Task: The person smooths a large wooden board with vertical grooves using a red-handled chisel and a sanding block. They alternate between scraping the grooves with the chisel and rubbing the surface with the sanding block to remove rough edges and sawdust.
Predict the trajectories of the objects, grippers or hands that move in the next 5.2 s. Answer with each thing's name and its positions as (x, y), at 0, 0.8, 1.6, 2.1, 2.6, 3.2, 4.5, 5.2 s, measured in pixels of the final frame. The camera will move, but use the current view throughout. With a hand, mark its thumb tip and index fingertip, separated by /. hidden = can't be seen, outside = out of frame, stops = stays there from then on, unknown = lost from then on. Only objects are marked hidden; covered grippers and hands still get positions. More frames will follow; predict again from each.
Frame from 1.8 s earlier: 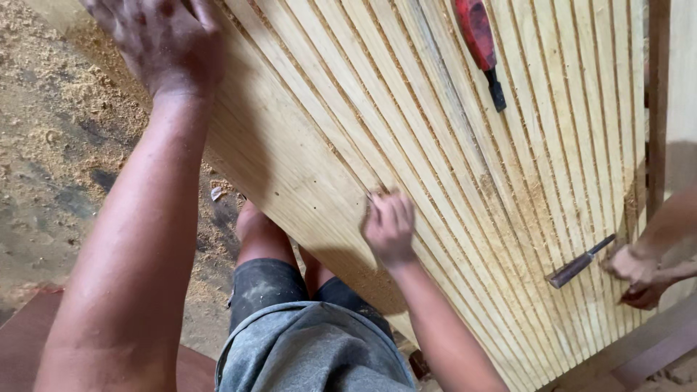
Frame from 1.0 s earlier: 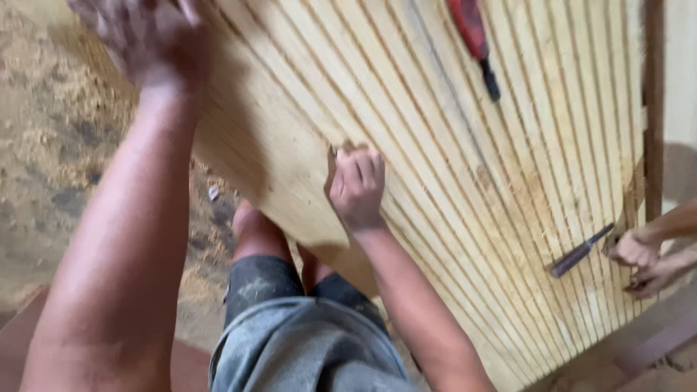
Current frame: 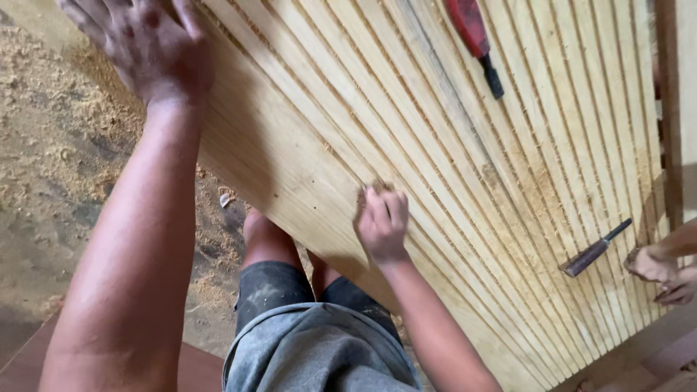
small dark folded sandpaper strip: (366, 193) (325, 139) (364, 108) (361, 104) (350, 86) hidden (357, 96) (357, 96)
left hand: outside outside outside outside outside outside outside (276, 86)/(279, 35)
right hand: (367, 187)/(366, 185) (335, 141)/(336, 141) (369, 112)/(370, 123) (373, 119)/(369, 121) (360, 98)/(358, 97) (351, 87)/(350, 94) (406, 132)/(448, 121) (415, 159)/(447, 153)

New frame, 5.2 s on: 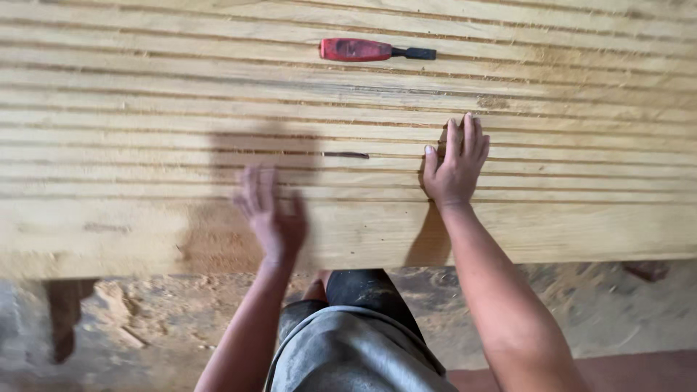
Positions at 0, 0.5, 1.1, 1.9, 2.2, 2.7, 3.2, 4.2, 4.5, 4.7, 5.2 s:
small dark folded sandpaper strip: (346, 155) (346, 166) (318, 172) hidden hidden hidden hidden hidden hidden hidden hidden
left hand: (289, 189)/(265, 166) (354, 173)/(354, 145) (324, 170)/(324, 171) (339, 178)/(340, 174) (314, 174)/(312, 178) (337, 166)/(339, 168) (312, 174)/(316, 175) (323, 172)/(327, 173) (358, 164)/(365, 165) (338, 169)/(345, 171) (341, 171)/(345, 174)
right hand: (427, 149)/(450, 123) (421, 147)/(438, 126) (411, 153)/(445, 146) (399, 164)/(427, 151) (397, 161)/(427, 151) (397, 159)/(422, 153) (398, 162)/(428, 150) (398, 157)/(428, 149) stops

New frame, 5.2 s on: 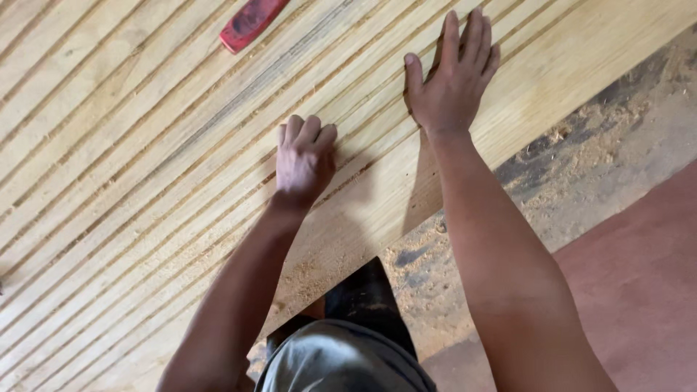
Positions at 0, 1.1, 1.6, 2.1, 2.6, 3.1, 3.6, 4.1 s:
left hand: (329, 129)/(336, 130) (350, 116)/(358, 112) (357, 108)/(367, 102) (365, 98)/(376, 95) (370, 103)/(381, 96) (372, 102)/(384, 91) (267, 179)/(268, 189) (253, 168)/(267, 161)
right hand: (412, 50)/(454, 7) (414, 52)/(457, 11) (414, 52)/(455, 10) (414, 56)/(457, 16) (416, 58)/(459, 19) (430, 57)/(459, 23) (449, 49)/(471, 19) (451, 48)/(472, 19)

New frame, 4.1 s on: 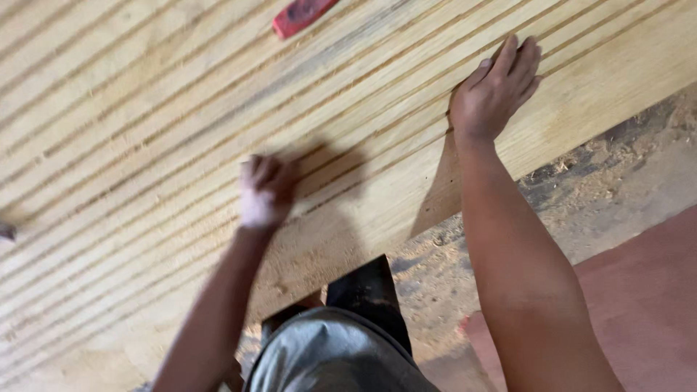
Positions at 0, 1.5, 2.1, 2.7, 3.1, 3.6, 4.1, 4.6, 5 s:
left hand: (293, 166)/(308, 159) (283, 153)/(288, 157) (292, 167)/(296, 169) (410, 104)/(420, 93) (367, 140)/(372, 137) (243, 195)/(245, 194) (281, 156)/(278, 159) (326, 139)/(330, 140) (344, 129)/(359, 120)
right hand: (489, 63)/(511, 38) (501, 53)/(531, 33) (491, 54)/(520, 32) (474, 66)/(498, 42) (479, 69)/(507, 46) (496, 70)/(525, 54) (494, 75)/(526, 55) (484, 76)/(513, 54) (483, 76)/(513, 54)

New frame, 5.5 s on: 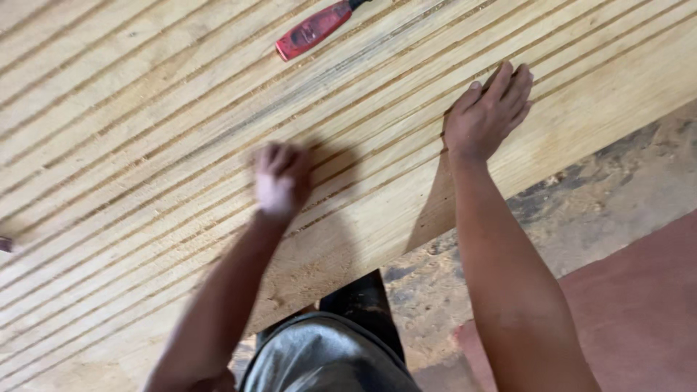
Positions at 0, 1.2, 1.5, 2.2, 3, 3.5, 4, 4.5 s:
left hand: (306, 163)/(312, 159) (351, 123)/(357, 122) (361, 133)/(365, 125) (398, 108)/(409, 98) (411, 105)/(421, 102) (466, 85)/(473, 66) (411, 157)/(384, 120) (305, 185)/(265, 181)
right hand: (480, 82)/(511, 59) (480, 75)/(508, 52) (478, 77)/(507, 54) (481, 79)/(510, 55) (482, 86)/(511, 62) (482, 89)/(513, 68) (494, 63)/(537, 33) (477, 56)/(530, 21)

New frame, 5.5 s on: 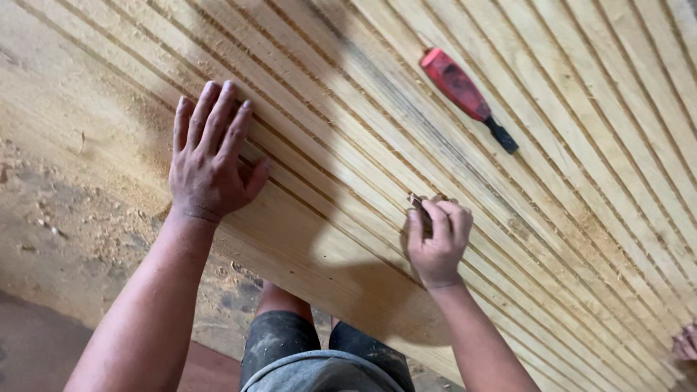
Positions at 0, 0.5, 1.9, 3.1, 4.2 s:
small dark folded sandpaper strip: (423, 213) (365, 161) hidden (383, 202) (328, 145)
left hand: (268, 158)/(246, 103) (261, 157)/(244, 103) (255, 155)/(242, 104) (253, 153)/(239, 106) (247, 154)/(235, 108)
right hand: (414, 210)/(426, 201) (374, 168)/(380, 173) (369, 171)/(370, 178) (385, 191)/(381, 198) (338, 149)/(339, 150)

